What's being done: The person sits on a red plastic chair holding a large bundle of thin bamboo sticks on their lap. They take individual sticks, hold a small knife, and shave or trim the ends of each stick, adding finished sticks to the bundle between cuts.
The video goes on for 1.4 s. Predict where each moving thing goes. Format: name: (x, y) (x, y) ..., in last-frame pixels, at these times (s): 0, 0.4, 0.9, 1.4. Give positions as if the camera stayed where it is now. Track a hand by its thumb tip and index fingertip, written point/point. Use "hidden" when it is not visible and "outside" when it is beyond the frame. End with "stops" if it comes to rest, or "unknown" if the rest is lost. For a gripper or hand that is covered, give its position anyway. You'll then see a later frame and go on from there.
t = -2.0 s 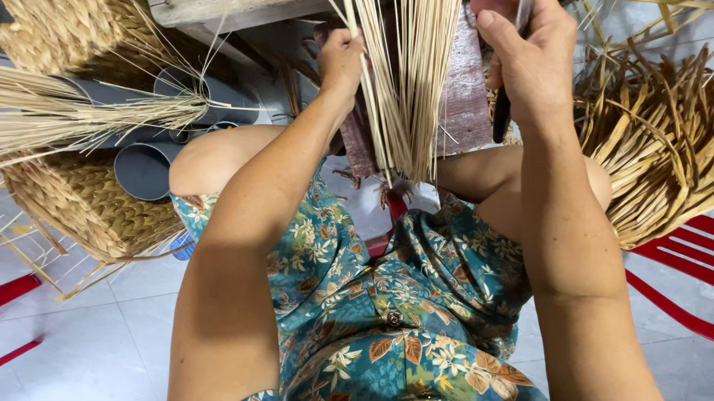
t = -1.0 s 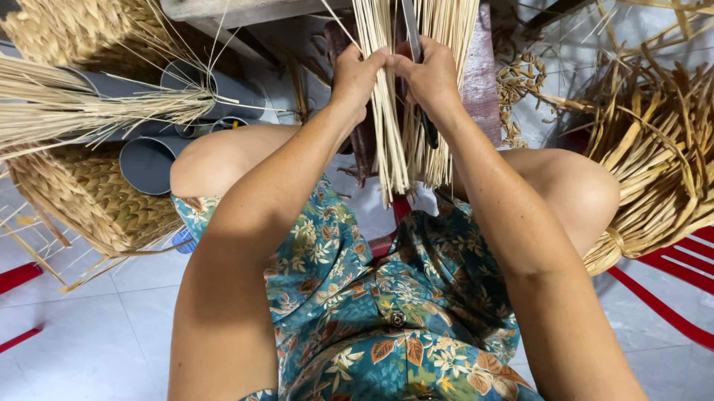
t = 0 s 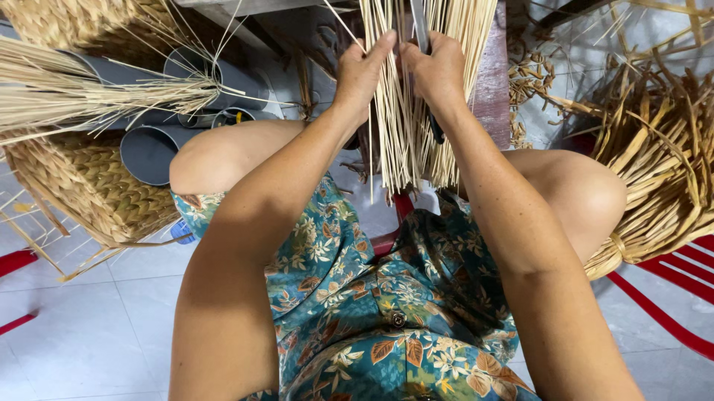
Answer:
small knife with black handle: (425, 53) (442, 49) (420, 56) (423, 57)
left hand: (402, 8)/(381, 30) (395, 14)/(396, 17) (398, 24)/(396, 12) (406, 23)/(409, 16)
right hand: (389, 20)/(391, 35) outside (384, 7)/outside outside/(382, 13)

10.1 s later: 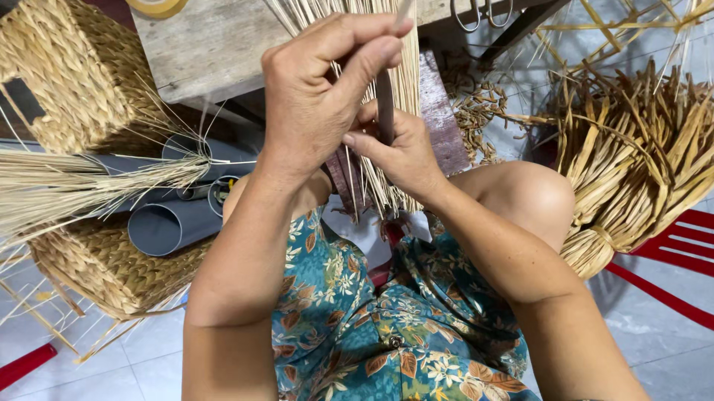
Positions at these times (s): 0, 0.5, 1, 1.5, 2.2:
small knife with black handle: (385, 109) (380, 123) (471, 86) (480, 109) (489, 77)
single bamboo stick: (399, 20) (386, 37) (447, 125) (483, 91) (435, 36)
left hand: (393, 45)/(394, 20) (373, 39)/(369, 25) (132, 25)/outside (464, 223)/(507, 207) (419, 81)/(428, 52)
right hand: (349, 135)/(351, 125) (344, 149)/(336, 139) (441, 74)/(432, 90) (500, 21)/(489, 37) (509, 61)/(461, 44)

